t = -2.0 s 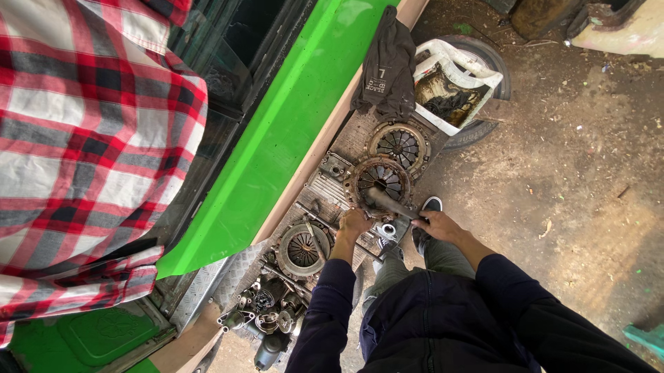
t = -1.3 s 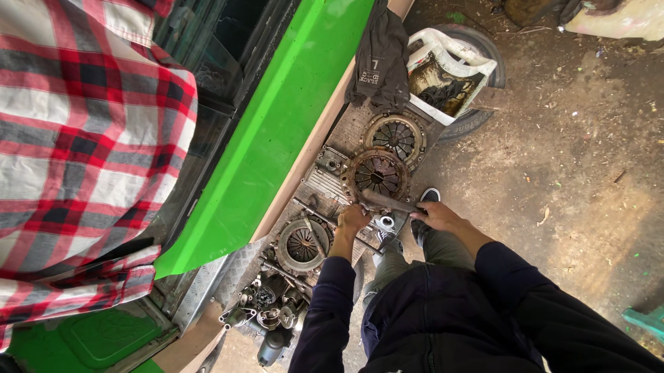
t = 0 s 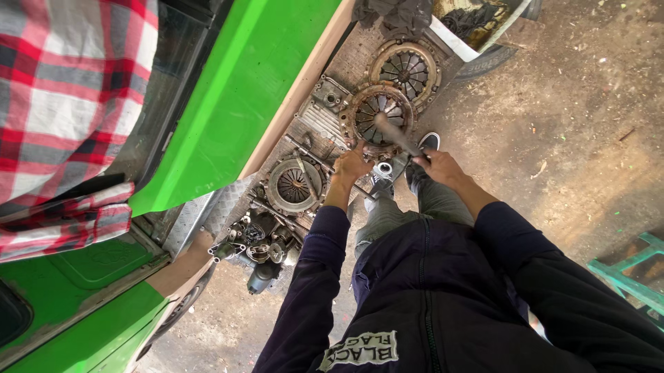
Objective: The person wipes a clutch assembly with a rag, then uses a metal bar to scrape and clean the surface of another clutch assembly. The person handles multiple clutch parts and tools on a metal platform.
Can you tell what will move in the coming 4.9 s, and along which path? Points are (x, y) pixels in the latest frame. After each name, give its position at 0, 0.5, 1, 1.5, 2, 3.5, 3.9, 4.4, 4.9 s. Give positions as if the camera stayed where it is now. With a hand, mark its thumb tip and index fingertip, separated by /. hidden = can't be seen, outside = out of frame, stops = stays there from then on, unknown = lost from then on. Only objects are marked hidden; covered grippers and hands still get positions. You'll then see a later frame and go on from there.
long-handled wire brush: (400, 139) (389, 124) (406, 99) (396, 112) (400, 109) (382, 118) (403, 125) (409, 144) (417, 141)
right hand: (417, 158)/(428, 153) (404, 141)/(415, 139) (407, 128)/(413, 131) (405, 132)/(416, 128) (405, 133)/(417, 132) (399, 137)/(409, 133) (414, 148)/(425, 145) (421, 165)/(433, 163) (419, 167)/(431, 162)

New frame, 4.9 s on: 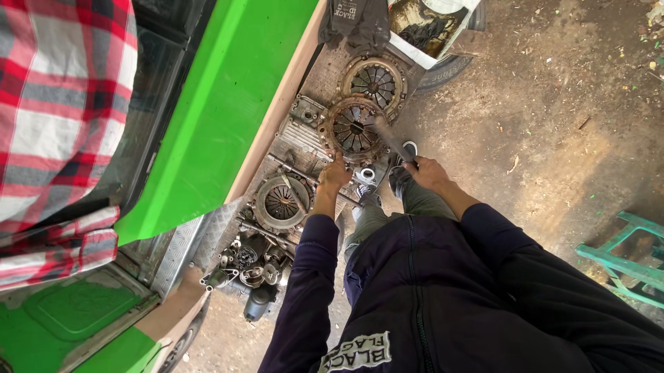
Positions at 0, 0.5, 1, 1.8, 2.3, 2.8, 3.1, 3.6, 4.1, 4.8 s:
long-handled wire brush: (395, 144) (394, 145) (387, 148) (379, 142) (371, 129) (370, 126) (363, 128) (348, 123) (344, 107) (334, 104)
right hand: (402, 168)/(412, 162) (401, 167)/(411, 163) (400, 166)/(412, 159) (391, 163)/(402, 156) (382, 146)/(395, 144) (379, 141)/(392, 145) (379, 145)/(392, 148) (364, 128)/(375, 122) (355, 111)/(367, 113) (347, 105)/(358, 109)

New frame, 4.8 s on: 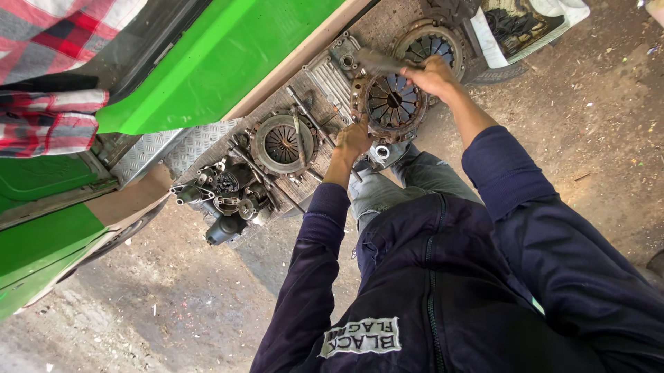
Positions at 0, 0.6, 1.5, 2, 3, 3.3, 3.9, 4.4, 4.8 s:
rusty clutch pressure plate: (392, 100) (396, 98) (399, 93) (404, 90) (414, 82) (412, 82) (408, 87) stops
long-handled wire brush: (390, 64) (409, 73) (431, 64) (449, 74) (437, 51) (454, 64) (421, 60) (438, 70) (400, 71)
right hand: (403, 72)/(411, 82) (412, 100)/(419, 115) (437, 77)/(438, 85) (469, 87)/(463, 99) (462, 62)/(455, 74) (478, 71)/(471, 85) (437, 68)/(430, 84) (444, 90)/(435, 106) (414, 85)/(408, 102)

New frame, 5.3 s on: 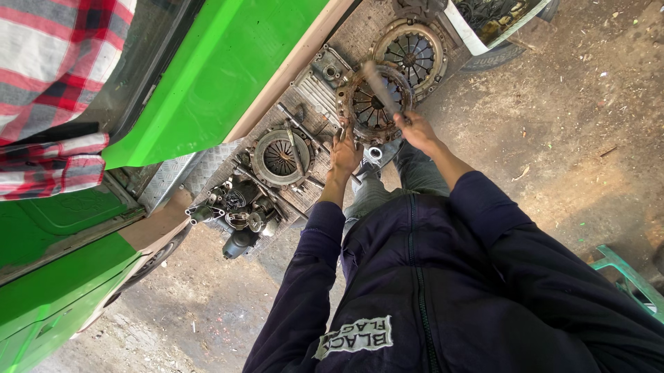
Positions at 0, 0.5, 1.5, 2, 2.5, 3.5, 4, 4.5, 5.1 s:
rusty clutch pressure plate: (376, 102) (374, 95) (374, 95) (374, 95) (374, 95) (388, 95) stops
long-handled wire brush: (384, 94) (365, 104) (355, 132) (357, 128) (363, 133) (409, 141) (413, 128) (384, 115) (398, 100)
left hand: (360, 144)/(345, 124) (356, 139)/(343, 128) (353, 135)/(350, 133) (353, 132)/(351, 135) (346, 132)/(350, 137) (375, 138)/(359, 110) (368, 141)/(360, 117) (366, 142)/(361, 116) (361, 142)/(362, 117)
right hand: (397, 114)/(402, 121) (382, 124)/(392, 116) (371, 149)/(382, 146) (377, 147)/(389, 144) (381, 151)/(391, 145) (427, 163)/(428, 174) (417, 158)/(428, 157) (403, 141)/(414, 136) (405, 136)/(416, 130)

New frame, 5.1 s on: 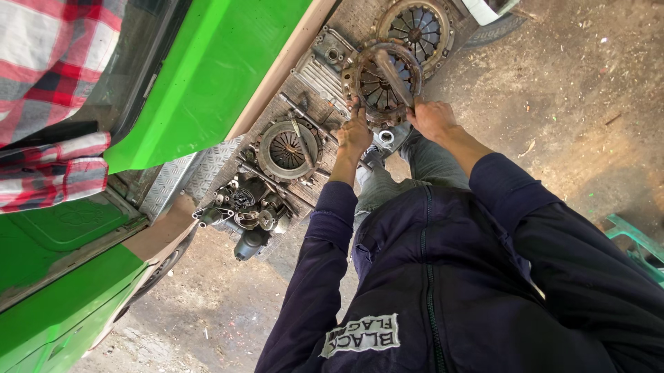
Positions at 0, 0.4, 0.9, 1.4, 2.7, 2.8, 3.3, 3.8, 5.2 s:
rusty clutch pressure plate: (384, 81) (383, 83) (383, 83) (382, 83) (384, 84) (385, 86) (381, 80) (376, 78) (366, 78)
long-handled wire brush: (395, 82) (392, 85) (396, 77) (393, 76) (410, 112) (417, 106) (401, 117) (398, 122) (405, 118)
left hand: (363, 130)/(360, 105) (366, 131)/(360, 104) (368, 134)/(359, 106) (367, 134)/(356, 104) (366, 137)/(355, 110) (365, 135)/(355, 110) (361, 135)/(347, 107) (347, 141)/(335, 112) (352, 131)/(330, 110)
right hand: (407, 118)/(418, 111) (409, 118)/(418, 108) (409, 109)/(420, 110) (398, 94)/(409, 99) (423, 135)/(431, 129) (424, 131)/(433, 128) (418, 135)/(425, 129) (412, 144)/(418, 136) (416, 140)/(416, 138)

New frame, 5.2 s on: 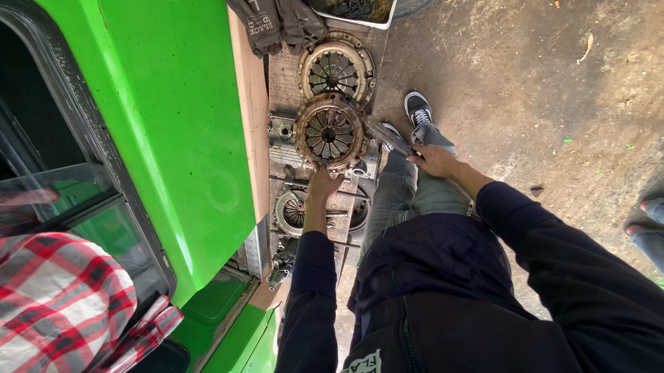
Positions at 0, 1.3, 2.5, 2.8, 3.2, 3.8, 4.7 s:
rusty clutch pressure plate: (330, 133) (339, 132) (339, 124) (339, 127) (339, 124) (345, 126) (339, 119)
long-handled wire brush: (390, 138) (396, 130) (392, 119) (380, 105) (392, 114) (340, 102) (339, 80)
left hand: (344, 178)/(321, 164) (346, 171)/(335, 166) (347, 164)/(340, 169) (345, 164)/(340, 166) (346, 162)/(340, 160) (352, 158)/(348, 160) (345, 148)/(340, 152)
right hand: (406, 157)/(411, 147) (407, 153)/(415, 146) (401, 143)/(412, 142) (395, 126)/(406, 123) (408, 134)/(416, 127) (360, 111)/(373, 106) (354, 85)/(378, 89)

